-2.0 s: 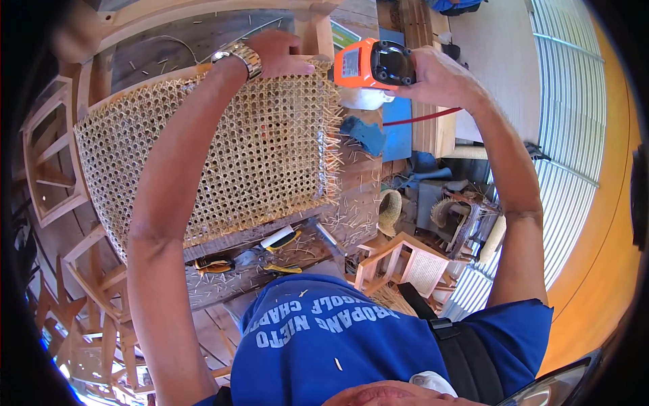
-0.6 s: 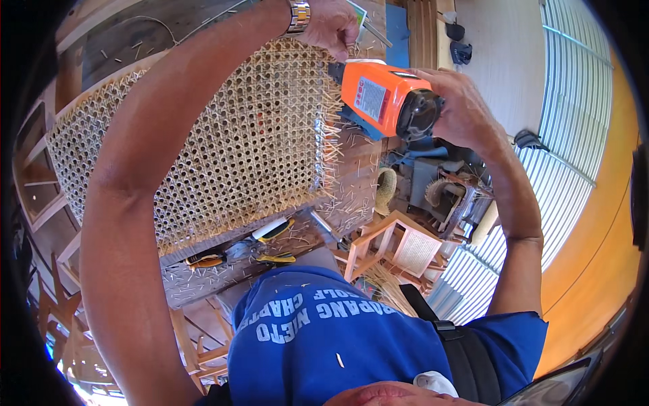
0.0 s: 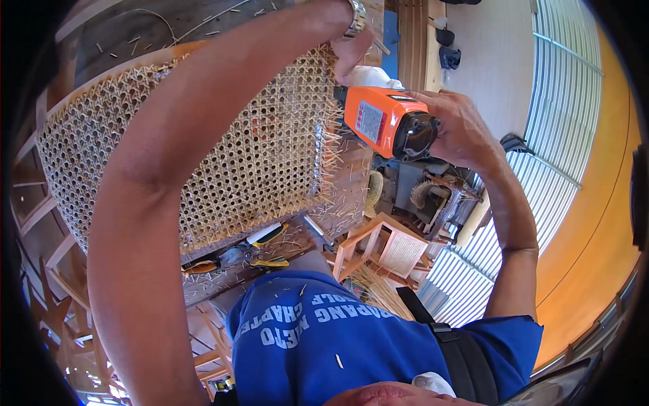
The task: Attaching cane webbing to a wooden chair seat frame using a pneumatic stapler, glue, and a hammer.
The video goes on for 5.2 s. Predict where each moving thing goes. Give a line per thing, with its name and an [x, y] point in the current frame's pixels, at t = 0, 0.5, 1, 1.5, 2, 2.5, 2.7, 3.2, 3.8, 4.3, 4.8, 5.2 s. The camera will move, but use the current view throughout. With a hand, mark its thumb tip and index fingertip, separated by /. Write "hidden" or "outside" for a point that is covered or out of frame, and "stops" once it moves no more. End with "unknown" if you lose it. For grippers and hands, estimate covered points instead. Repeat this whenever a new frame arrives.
orange pneumatic stapler: [385, 121] [379, 107] [382, 91] [365, 85] [379, 88] [381, 103] [383, 94] [377, 83] [378, 101] [371, 99] [378, 112] [374, 116]
left hand: [339, 78]/[332, 65] [338, 56]/[341, 58] [345, 59]/[349, 56] [347, 58]/[353, 53] [342, 62]/[346, 61] [378, 49]/[378, 35] [331, 25]/[318, 2] [312, 58]/[296, 33] [315, 53]/[296, 30] [316, 53]/[298, 30] [321, 51]/[305, 24] [322, 57]/[304, 29]
right hand: [414, 138]/[398, 102] [403, 127]/[389, 88] [413, 117]/[393, 81] [411, 106]/[381, 76] [417, 110]/[390, 78] [414, 124]/[392, 87] [414, 112]/[395, 76] [406, 103]/[387, 66] [410, 128]/[406, 109] [401, 123]/[395, 106] [409, 130]/[397, 108] [414, 138]/[386, 110]

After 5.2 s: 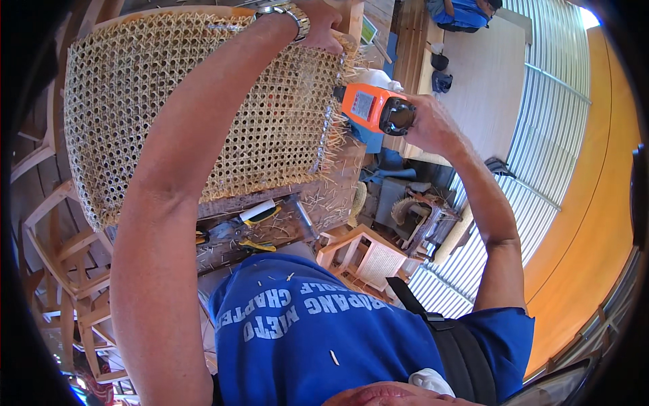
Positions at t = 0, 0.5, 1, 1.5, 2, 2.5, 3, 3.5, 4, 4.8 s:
orange pneumatic stapler: [376, 109] [376, 106] [376, 104] [373, 121] [377, 124] [369, 127] [368, 133] [368, 131] [367, 141] [371, 172]
left hand: [339, 53]/[327, 30] [337, 51]/[327, 30] [353, 45]/[352, 24] [356, 40]/[345, 23] [345, 49]/[333, 33] [349, 49]/[334, 33] [341, 51]/[329, 35] [356, 41]/[348, 23] [343, 51]/[334, 34] [340, 50]/[325, 27]
right hand: [409, 130]/[386, 104] [405, 125]/[391, 105] [401, 125]/[392, 103] [394, 141]/[384, 112] [395, 143]/[387, 117] [395, 143]/[377, 114] [391, 149]/[376, 122] [394, 147]/[375, 120] [389, 153]/[374, 128] [389, 190]/[381, 169]

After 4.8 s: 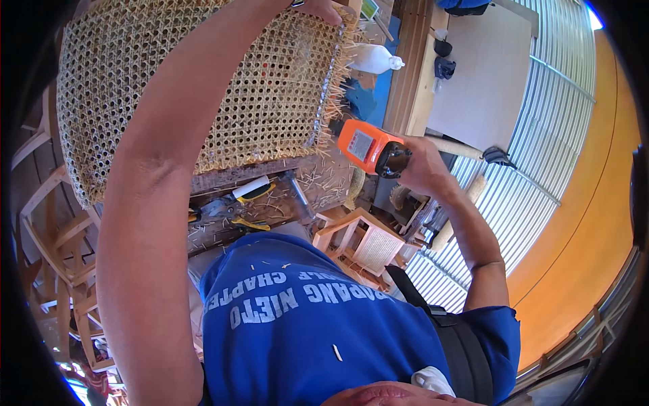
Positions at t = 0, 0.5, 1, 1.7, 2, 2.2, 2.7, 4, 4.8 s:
orange pneumatic stapler: [371, 148] [368, 143] [369, 172] [353, 142] [360, 161] [363, 183] [330, 172] [317, 169] [391, 57]
left hand: [341, 23]/[327, 1] [340, 24]/[331, 4] [343, 24]/[328, 5] [342, 22]/[331, 4] [340, 23]/[328, 4] [342, 20]/[329, 1] [339, 14]/[321, 1] [193, 218]/[168, 204] [265, 169]/[259, 157]
right hand: [389, 167]/[381, 145] [381, 161]/[373, 129] [380, 190]/[373, 161] [374, 159]/[365, 134] [372, 182]/[366, 147] [368, 200]/[368, 171] [339, 188]/[344, 160] [327, 187]/[335, 159] [398, 77]/[405, 67]

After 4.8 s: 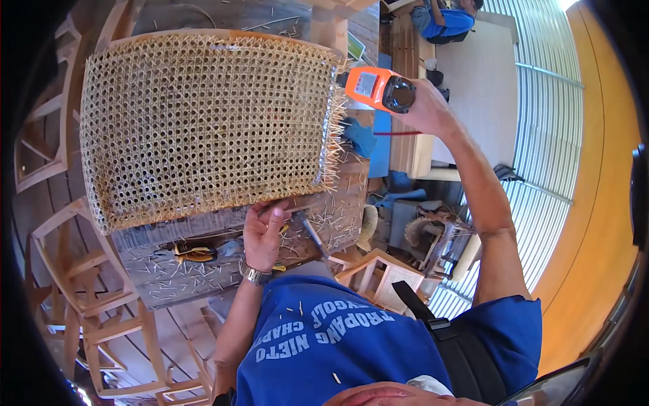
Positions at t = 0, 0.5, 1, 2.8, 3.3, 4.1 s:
orange pneumatic stapler: [377, 89] [374, 94] [371, 91] [348, 204] stops
metal-handled hammer: [311, 232] [311, 232] [311, 232] [374, 157] [358, 91] [354, 106]
left hand: [275, 209]/[269, 199] [271, 200]/[273, 199] [271, 198]/[273, 199] [187, 267]/[188, 264] [192, 310]/[195, 310] [196, 304]/[197, 304]
right hand: [387, 107]/[392, 97] [388, 108]/[388, 93] [393, 105]/[384, 91] [367, 184]/[361, 183] [355, 113]/[358, 111] [362, 121]/[359, 114]

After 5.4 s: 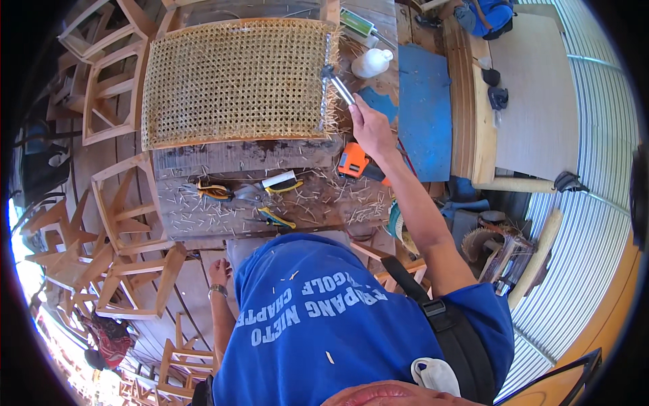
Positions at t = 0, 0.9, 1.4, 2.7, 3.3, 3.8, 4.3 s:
orange pneumatic stapler: [355, 160] [355, 160] [355, 160] [355, 160] [355, 160] [355, 160] [378, 151]
metal-handled hammer: [342, 89] [345, 102] [348, 109] [344, 128] [342, 174] [326, 197] [326, 197]
left hand: [222, 255]/[226, 259] [228, 256]/[227, 257] [221, 249]/[222, 252] [225, 252]/[225, 253] [223, 251]/[223, 252] [253, 185]/[249, 175] [156, 177]/[160, 176]
right hand: [352, 106]/[356, 91] [355, 125]/[358, 108] [357, 134]/[360, 115] [358, 148]/[361, 129] [351, 187]/[349, 184] [369, 183]/[375, 160] [395, 176]/[399, 161]

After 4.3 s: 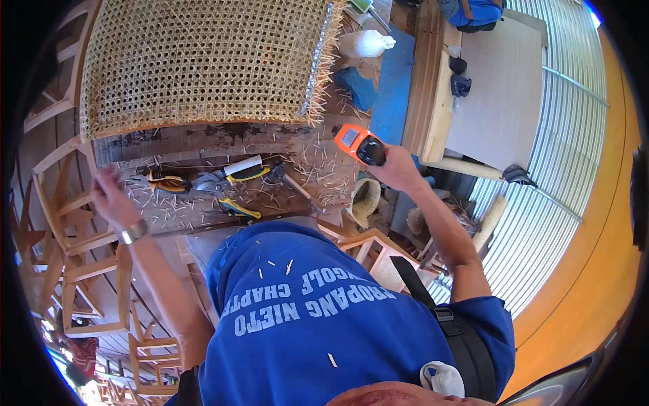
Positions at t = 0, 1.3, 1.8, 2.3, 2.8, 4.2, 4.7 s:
orange pneumatic stapler: [359, 144] [356, 122] [323, 179] stops
metal-handled hammer: [294, 185] [294, 185] [294, 185] [294, 185] [289, 182] [332, 98] [325, 107]
left hand: [100, 171]/[103, 166] [106, 150]/[102, 146] [102, 139]/[97, 140] [103, 121]/[94, 126] [110, 116]/[102, 117] stops
right hand: [369, 168]/[372, 152] [371, 137]/[371, 112] [333, 187]/[333, 160] [301, 197]/[320, 173] [293, 192]/[313, 186] [327, 116]/[331, 122] [329, 123]/[329, 129]

